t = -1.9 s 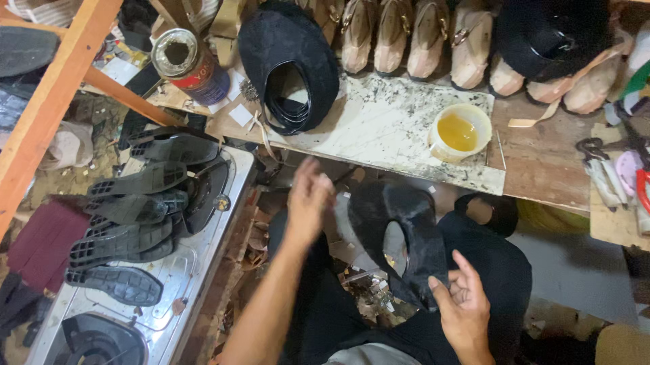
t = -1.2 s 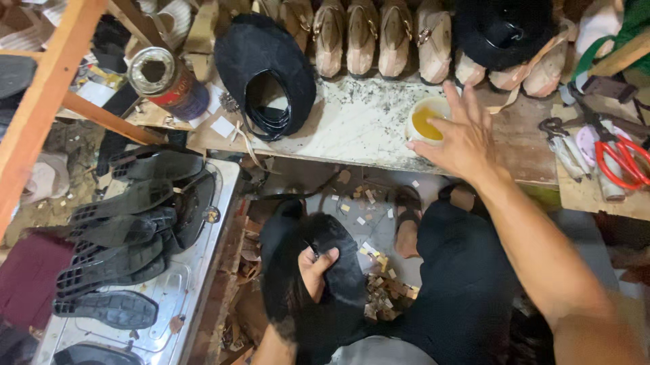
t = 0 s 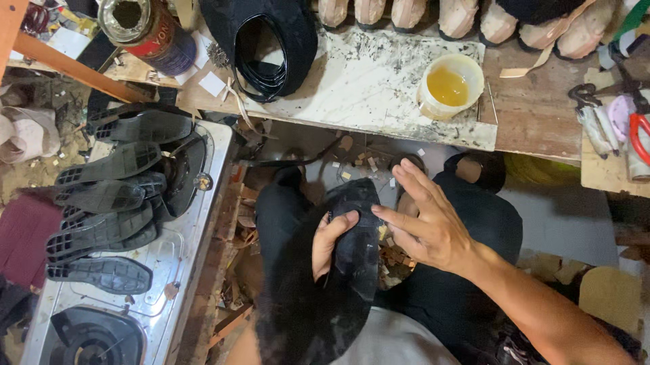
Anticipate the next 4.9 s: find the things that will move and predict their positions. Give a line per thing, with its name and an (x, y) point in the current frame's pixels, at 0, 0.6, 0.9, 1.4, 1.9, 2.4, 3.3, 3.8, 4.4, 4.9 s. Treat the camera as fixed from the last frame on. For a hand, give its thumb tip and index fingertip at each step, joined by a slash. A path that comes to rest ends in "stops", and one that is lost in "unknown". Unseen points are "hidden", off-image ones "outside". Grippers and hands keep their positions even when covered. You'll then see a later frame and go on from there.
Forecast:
black fabric shoe upper: (330, 284) (347, 279) (323, 259) (325, 246) (352, 251) (332, 260) (350, 233) (350, 247) (365, 259) (319, 257)
left hand: (352, 217)/(363, 209) (359, 215)/(370, 212) (338, 215)/(345, 202) (325, 211)/(332, 206) (356, 202)/(363, 196) (331, 195)/(335, 190) (351, 176)/(363, 172) (353, 190)/(365, 183) (347, 190)/(358, 187) (308, 195)/(319, 193)
right hand: (396, 223)/(377, 209) (399, 221)/(379, 218) (436, 155)/(429, 143) (439, 109)/(456, 98) (389, 224)/(377, 209) (409, 192)/(395, 186) (403, 216)/(391, 193) (408, 220)/(388, 214) (383, 209)/(378, 169) (429, 114)/(447, 89)

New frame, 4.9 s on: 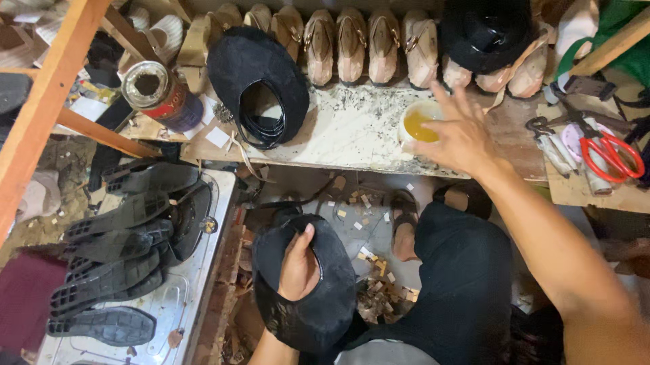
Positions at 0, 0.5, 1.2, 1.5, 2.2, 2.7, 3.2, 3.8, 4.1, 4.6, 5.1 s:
black fabric shoe upper: (323, 289) (352, 285) (350, 284) (345, 276) (335, 283) (354, 287) (349, 282) (347, 279) (335, 285) (343, 283) (349, 305)
left hand: (309, 229)/(319, 227) (339, 224)/(347, 226) (329, 220)/(335, 216) (347, 234)/(350, 247) (332, 239)/(329, 258) (360, 242)/(354, 265) (348, 235)/(358, 245) (343, 240)/(359, 242) (333, 247)/(347, 253) (347, 249)/(359, 251) (366, 270)/(379, 257)
right hand: (410, 150)/(423, 128) (388, 245)/(367, 228) (393, 245)/(372, 233) (378, 241)/(363, 213) (417, 168)/(424, 162) (398, 242)/(374, 231) (398, 253)/(378, 248) (390, 248)/(374, 220) (403, 149)/(412, 119) (414, 227)/(407, 220) (397, 258)/(376, 251)

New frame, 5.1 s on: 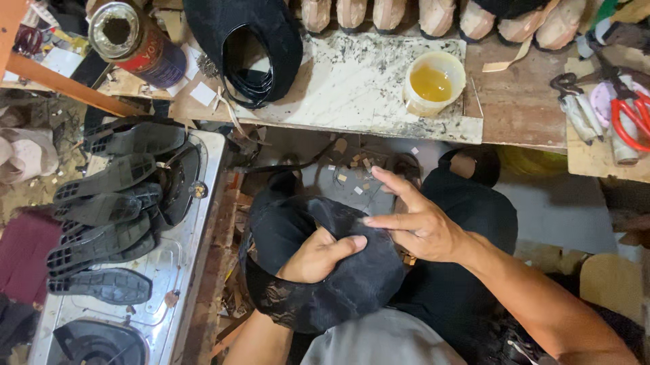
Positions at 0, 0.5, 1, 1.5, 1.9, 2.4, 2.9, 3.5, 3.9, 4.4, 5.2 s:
black fabric shoe upper: (340, 276) (333, 270) (336, 279) (335, 269) (328, 259) (327, 256) (338, 276) (330, 255) (331, 255) (330, 259) (327, 238)
left hand: (359, 241)/(373, 228) (350, 232)/(365, 227) (354, 242)/(370, 227) (336, 224)/(350, 217) (337, 226)/(347, 225) (338, 230)/(348, 218) (362, 251)/(376, 231) (348, 231)/(361, 219) (345, 225)/(356, 213) (348, 235)/(362, 221) (319, 210)/(331, 202)
right hand: (392, 230)/(370, 223) (393, 242)/(383, 242) (392, 216)/(371, 205) (381, 244)/(382, 178) (413, 116)/(424, 91) (432, 155)/(432, 154) (397, 223)/(372, 218) (404, 222)/(386, 220) (400, 224)/(386, 223) (399, 214)/(386, 212) (426, 115)/(438, 102)

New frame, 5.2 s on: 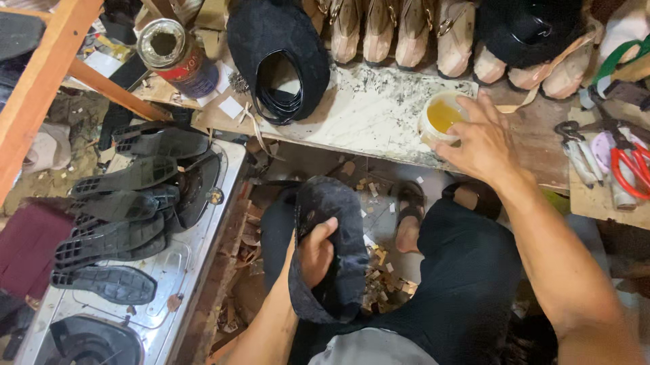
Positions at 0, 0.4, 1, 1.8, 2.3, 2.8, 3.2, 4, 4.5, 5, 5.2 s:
black fabric shoe upper: (337, 253) (358, 259) (355, 259) (352, 256) (359, 252) (357, 261) (349, 252) (361, 254) (358, 259) (366, 265) (356, 256)
left hand: (332, 225)/(343, 220) (355, 231)/(366, 213) (356, 229)/(366, 214) (348, 225)/(355, 219) (355, 227)/(362, 213) (357, 234)/(368, 225) (344, 218)/(351, 219) (360, 229)/(365, 219) (358, 233)/(365, 227) (368, 236)/(373, 229) (347, 224)/(355, 220)
right hand: (439, 146)/(451, 136) (395, 208)/(381, 190) (405, 214)/(384, 197) (430, 146)/(447, 120) (399, 233)/(390, 209) (412, 221)/(392, 211) (432, 187)/(422, 174) (403, 243)/(392, 225) (408, 240)/(391, 233) (411, 217)/(391, 204) (389, 243)/(386, 200)

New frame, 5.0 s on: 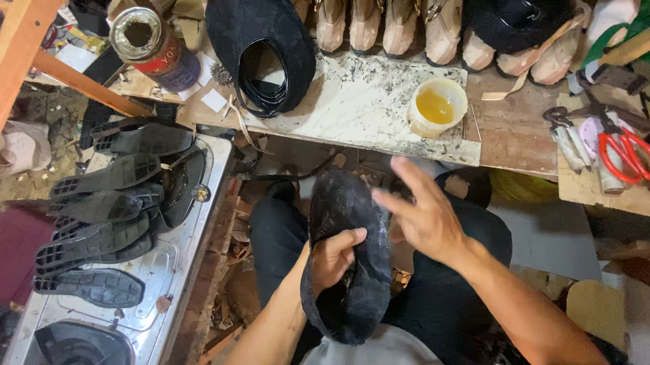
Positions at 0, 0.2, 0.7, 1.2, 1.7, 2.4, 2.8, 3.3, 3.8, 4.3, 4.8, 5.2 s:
black fabric shoe upper: (357, 259) (348, 250) (340, 249) (339, 247) (350, 256) (347, 243) (345, 238) (329, 223) (325, 245) (329, 211) (329, 219) (323, 208)
left hand: (359, 230)/(364, 223) (338, 218)/(345, 213) (346, 229)/(353, 239) (344, 223)/(335, 247) (358, 233)/(345, 254) (355, 226)/(351, 245) (363, 239)/(350, 255) (362, 235)/(366, 241) (338, 223)/(340, 223) (354, 218)/(365, 221) (357, 223)/(366, 227) (351, 204)/(344, 214)
right hand: (402, 209)/(381, 196) (380, 236)/(376, 192) (415, 134)/(429, 108) (418, 194)/(420, 190) (392, 239)/(377, 224) (392, 242)/(372, 244) (395, 227)/(374, 226) (387, 242)/(386, 193) (419, 140)/(433, 111) (383, 250)/(368, 235) (398, 235)/(379, 230) (380, 255)/(380, 209)

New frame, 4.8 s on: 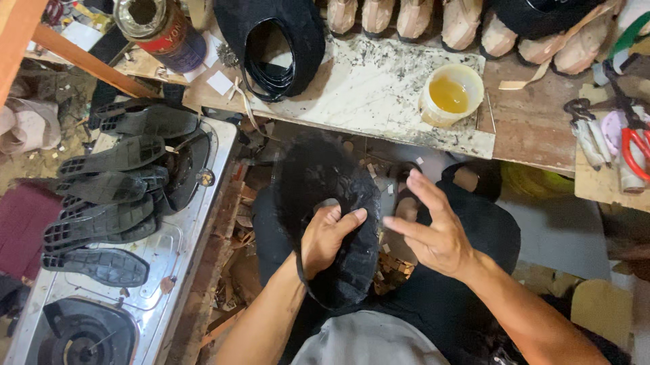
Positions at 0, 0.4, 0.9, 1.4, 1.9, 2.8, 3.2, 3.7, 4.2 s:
black fabric shoe upper: (333, 208) (327, 197) (324, 265) (329, 249) (362, 233) (356, 253) (349, 249) (339, 247) (305, 217)
left hand: (362, 214)/(371, 218) (357, 194)/(348, 204) (343, 217)/(351, 217) (347, 211)/(352, 199) (362, 211)/(373, 213) (362, 221)/(370, 228) (364, 215)/(375, 199) (355, 217)/(366, 216) (351, 202)/(362, 204)
right hand: (403, 228)/(384, 221) (384, 246)/(386, 201) (436, 129)/(449, 106) (416, 175)/(416, 166) (392, 242)/(377, 224) (407, 222)/(382, 226) (388, 246)/(372, 245) (390, 257)/(377, 254) (388, 277)/(398, 233)

